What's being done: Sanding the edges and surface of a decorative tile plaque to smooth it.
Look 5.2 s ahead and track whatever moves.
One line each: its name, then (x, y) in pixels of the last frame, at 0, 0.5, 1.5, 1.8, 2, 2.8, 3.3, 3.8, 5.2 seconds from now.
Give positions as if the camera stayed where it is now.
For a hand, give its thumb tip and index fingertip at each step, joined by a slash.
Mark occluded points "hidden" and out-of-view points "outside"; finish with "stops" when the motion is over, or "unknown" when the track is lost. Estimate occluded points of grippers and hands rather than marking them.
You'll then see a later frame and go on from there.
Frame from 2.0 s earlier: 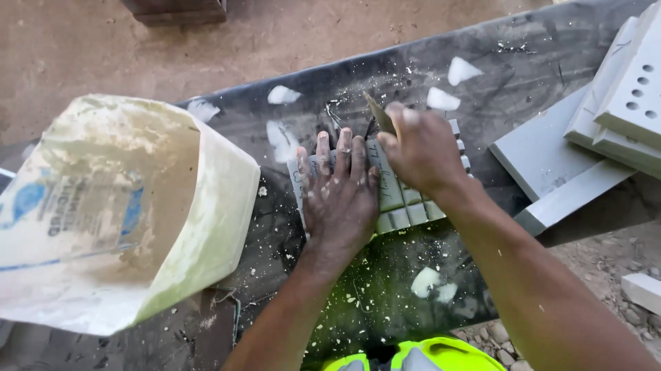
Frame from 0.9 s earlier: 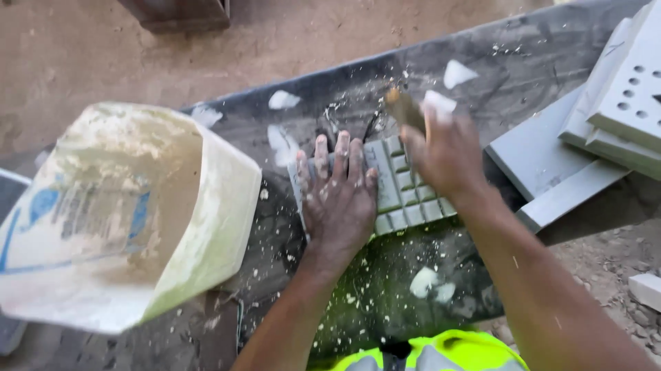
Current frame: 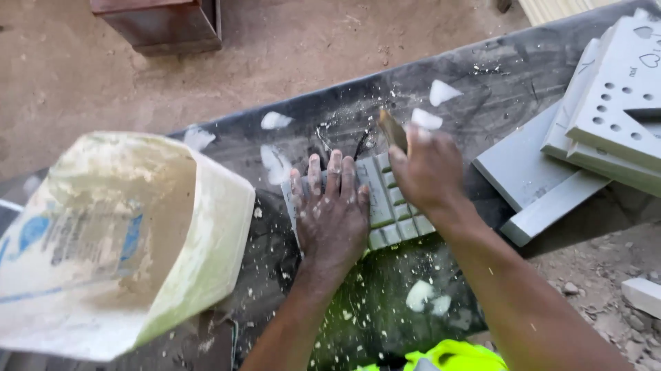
folded dark sandpaper: (395, 134) (399, 147) (424, 234) (398, 170) (412, 211) (375, 143) (443, 219) (413, 152) (396, 147)
right hand: (387, 154)/(404, 137) (389, 168)/(405, 151) (417, 242)/(432, 233) (400, 186)/(411, 185) (412, 227)/(418, 220) (385, 157)/(390, 155) (439, 238)/(471, 212) (409, 170)/(426, 157) (404, 166)/(406, 150)

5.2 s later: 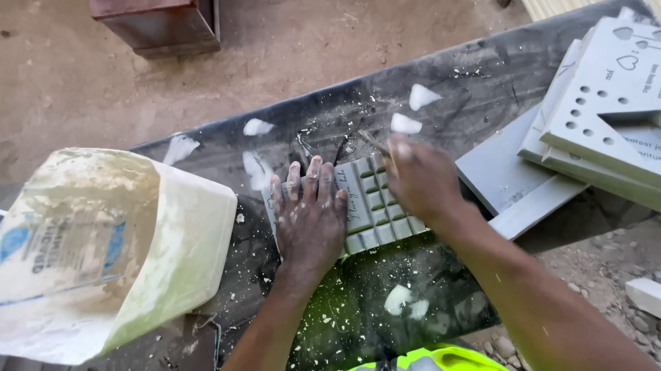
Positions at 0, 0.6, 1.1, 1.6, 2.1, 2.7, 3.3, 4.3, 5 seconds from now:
folded dark sandpaper: (377, 145) (371, 135) (378, 133) (383, 136) (381, 139) (436, 193) (397, 143) (406, 154) (417, 203)
left hand: (345, 193)/(327, 170) (345, 192)/(328, 169) (345, 191)/(327, 169) (344, 194)/(328, 173) (343, 199)/(326, 176) (359, 188)/(335, 156) (393, 179)/(377, 154) stops
right hand: (384, 164)/(387, 148) (375, 153)/(386, 144) (376, 152)/(388, 131) (376, 147)/(394, 146) (377, 155)/(390, 145) (420, 209)/(445, 197) (390, 157)/(406, 149) (400, 162)/(409, 157) (420, 213)/(427, 213)

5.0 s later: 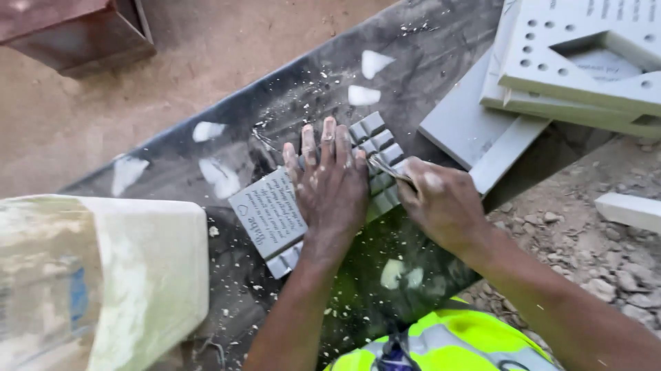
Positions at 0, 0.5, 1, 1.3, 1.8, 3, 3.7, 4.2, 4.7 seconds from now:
gray chocolate-bar plaque engraved "Babe": (322, 195) (326, 197) (327, 196) (325, 197) (323, 196) (329, 202) (331, 206) (330, 201) (318, 168)
folded dark sandpaper: (393, 173) (437, 213) (404, 171) (374, 125) (338, 114) (442, 222) (414, 192) (409, 189) (411, 226)
left hand: (359, 155)/(341, 130) (363, 156)/(340, 127) (363, 156)/(343, 132) (361, 154)/(338, 130) (356, 160)/(334, 132) (361, 163)/(358, 141) (361, 155)/(350, 139) (300, 226)/(223, 205) (260, 111)/(253, 117)
right hand: (398, 182)/(405, 181) (435, 219)/(436, 220) (394, 187)/(410, 174) (366, 144)/(382, 133) (356, 132)/(356, 120) (426, 226)/(442, 209) (401, 195)/(401, 196) (406, 199)/(414, 172) (392, 222)/(405, 209)

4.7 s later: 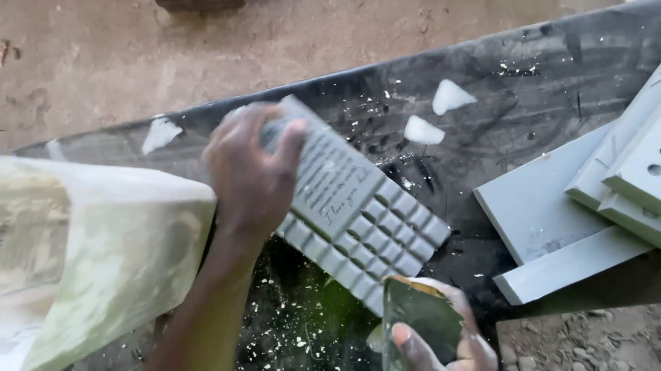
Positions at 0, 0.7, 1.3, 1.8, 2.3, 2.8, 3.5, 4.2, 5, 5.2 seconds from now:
gray chocolate-bar plaque engraved "Babe": (343, 204) (353, 205) (350, 206) (352, 206) (350, 211) (353, 208) (335, 228) (335, 228) (335, 228) (340, 224)
folded dark sandpaper: (421, 322) (431, 328) (429, 352) (401, 305) (395, 301) (391, 291) (472, 366) (373, 336) (406, 332) (400, 318)
left hand: (299, 127)/(293, 127) (330, 151)/(308, 124) (354, 167)/(330, 122) (365, 185)/(339, 127) (367, 195)/(350, 134) (370, 192)/(349, 135) (368, 262)/(359, 210) (338, 326)/(362, 338) (349, 288)/(350, 253) (348, 220)/(336, 169)
right hand: (402, 301)/(421, 301) (432, 345)/(439, 299) (407, 359)/(456, 300) (382, 302)/(410, 294) (383, 295)/(394, 296) (380, 284)/(385, 277) (482, 360)/(485, 318) (339, 368)/(393, 338) (378, 334)/(407, 321) (385, 316)/(406, 320)

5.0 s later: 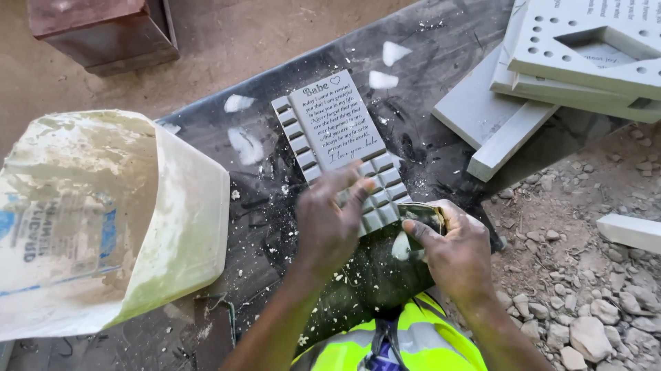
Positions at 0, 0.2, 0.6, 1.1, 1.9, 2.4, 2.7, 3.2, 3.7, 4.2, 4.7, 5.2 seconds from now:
folded dark sandpaper: (421, 221) (413, 217) (399, 185) (411, 214) (396, 211) (396, 215) (378, 184) (382, 183) (384, 230) (378, 210) (372, 202) (365, 200)
left hand: (371, 183)/(362, 168) (353, 138)/(329, 113) (357, 143)/(341, 116) (356, 145)/(344, 117) (356, 142)/(343, 116) (355, 143)/(344, 116) (354, 142)/(344, 117) (351, 140)/(344, 117) (346, 141)/(343, 117) (347, 140)/(343, 118) (347, 141)/(343, 119) (330, 142)/(337, 121)
right hand: (401, 227)/(419, 217) (401, 220)/(418, 218) (380, 188)/(392, 179) (394, 208)/(408, 203) (378, 212)/(396, 210) (381, 213)/(396, 204) (365, 186)/(385, 184) (370, 190)/(387, 185) (367, 229)/(386, 219) (359, 215)/(376, 206) (355, 204)/(371, 201) (349, 203)/(367, 199)

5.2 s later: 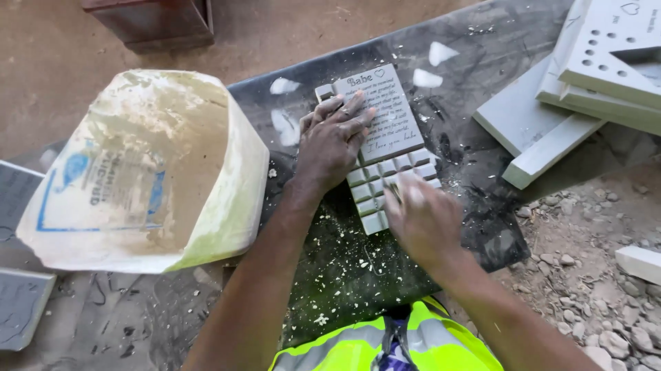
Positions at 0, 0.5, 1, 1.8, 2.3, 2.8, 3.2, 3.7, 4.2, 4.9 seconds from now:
gray chocolate-bar plaque engraved "Babe": (380, 149) (381, 145) (382, 152) (381, 148) (383, 146) (380, 144) (454, 85) (413, 126) (418, 121) (411, 122)
folded dark sandpaper: (396, 193) (388, 204) (365, 163) (369, 155) (339, 75) (431, 161) (558, 130) (539, 123) (520, 159) (479, 152)
left hand: (368, 132)/(377, 113) (369, 133)/(378, 112) (368, 132)/(377, 114) (319, 114)/(313, 78) (325, 115)/(322, 78) (347, 153)/(320, 136) (391, 96)/(347, 73) (369, 115)/(340, 133) (389, 119)/(348, 122) (414, 158)/(376, 121)
right hand: (379, 193)/(397, 192) (371, 205)/(391, 199) (360, 170)/(374, 165) (357, 163)/(374, 151) (332, 87)/(347, 85) (467, 156)/(469, 157) (541, 126)/(529, 117) (529, 108)/(500, 104) (498, 141)/(498, 132) (453, 165)/(495, 121)

